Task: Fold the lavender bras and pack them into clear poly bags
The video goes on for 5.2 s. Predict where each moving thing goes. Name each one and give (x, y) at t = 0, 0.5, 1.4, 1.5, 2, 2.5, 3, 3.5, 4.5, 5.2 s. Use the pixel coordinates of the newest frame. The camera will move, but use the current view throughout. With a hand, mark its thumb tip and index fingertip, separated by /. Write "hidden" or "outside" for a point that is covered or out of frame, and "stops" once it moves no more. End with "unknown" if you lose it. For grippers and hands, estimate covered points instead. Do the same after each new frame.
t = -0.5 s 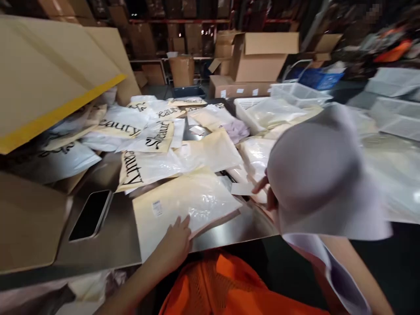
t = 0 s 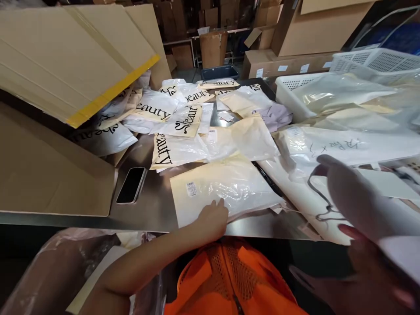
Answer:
clear poly bag with beauty logo and barcode: (223, 191) (229, 191) (227, 187) (228, 187) (242, 187) (245, 187) (237, 189) (222, 162) (221, 153) (219, 155)
lavender bra: hidden (276, 257) (259, 249) (254, 242) (245, 208) (247, 196) hidden hidden hidden hidden
left hand: (222, 221)/(224, 215) (233, 202)/(228, 203) (226, 216)/(223, 221) (223, 222)/(224, 224) (230, 196)/(230, 188) (229, 184)/(224, 170) (230, 233)/(228, 235) (160, 175)/(150, 164) (148, 118)/(138, 126) (154, 127)/(151, 132)

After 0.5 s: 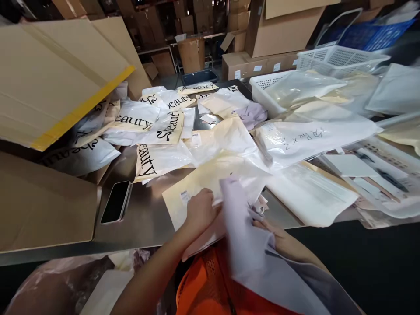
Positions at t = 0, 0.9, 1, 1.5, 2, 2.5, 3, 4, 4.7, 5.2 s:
clear poly bag with beauty logo and barcode: (213, 192) (211, 188) (212, 188) (222, 187) (224, 186) (219, 189) (195, 166) (194, 157) (194, 160) (184, 179)
lavender bra: (259, 249) (245, 244) (241, 239) (228, 207) (227, 195) hidden hidden hidden hidden hidden
left hand: (217, 203)/(214, 204) (211, 217)/(210, 222) (209, 224)/(211, 226) (211, 198)/(212, 190) (208, 186)/(204, 173) (216, 234)/(214, 237) (135, 188)/(124, 178) (113, 133)/(105, 142) (123, 141)/(122, 146) (138, 157)/(139, 160)
right hand: (252, 220)/(243, 219) (237, 199)/(231, 197) (239, 193)/(232, 191) (225, 203)/(224, 208) (257, 237)/(247, 232) (232, 190)/(226, 188) (265, 151)/(253, 144) (251, 102)/(256, 83) (250, 106)/(252, 88) (211, 186)/(206, 173)

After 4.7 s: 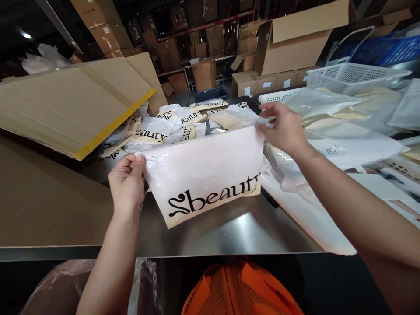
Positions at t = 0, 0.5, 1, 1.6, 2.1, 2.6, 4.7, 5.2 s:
clear poly bag with beauty logo and barcode: (205, 173) (195, 190) (196, 192) (195, 197) (193, 200) (195, 202) hidden (207, 217)
left hand: (146, 156)/(144, 159) (155, 168)/(155, 171) (155, 171)/(155, 174) (154, 177)/(154, 180) (153, 189)/(153, 189) (157, 200)/(151, 198) unknown
right hand: (258, 126)/(259, 109) (221, 200)/(216, 186) (221, 194)/(221, 191) (243, 194)/(246, 202) (216, 192)/(215, 195) (225, 198)/(229, 193) unknown

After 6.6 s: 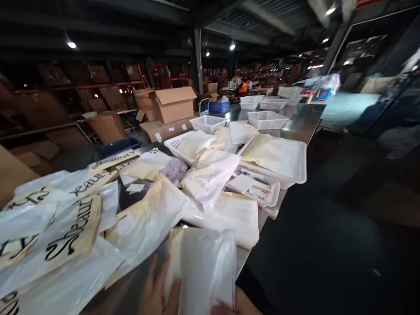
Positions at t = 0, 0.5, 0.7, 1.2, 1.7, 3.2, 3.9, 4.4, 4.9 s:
clear poly bag with beauty logo and barcode: (202, 271) hidden hidden hidden hidden hidden (224, 141) stops
white and cream beauty poly bag: (59, 284) (59, 284) (59, 284) (59, 284) (5, 267) (149, 286) (143, 310) outside (138, 311)

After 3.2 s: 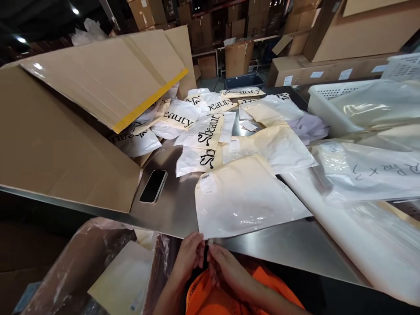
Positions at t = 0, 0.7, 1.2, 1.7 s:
white and cream beauty poly bag: (244, 198) (236, 205) (228, 204) (235, 202)
right hand: (209, 241)/(207, 261) (216, 238)/(217, 257) (289, 219)/(292, 236) (297, 220)/(295, 224)

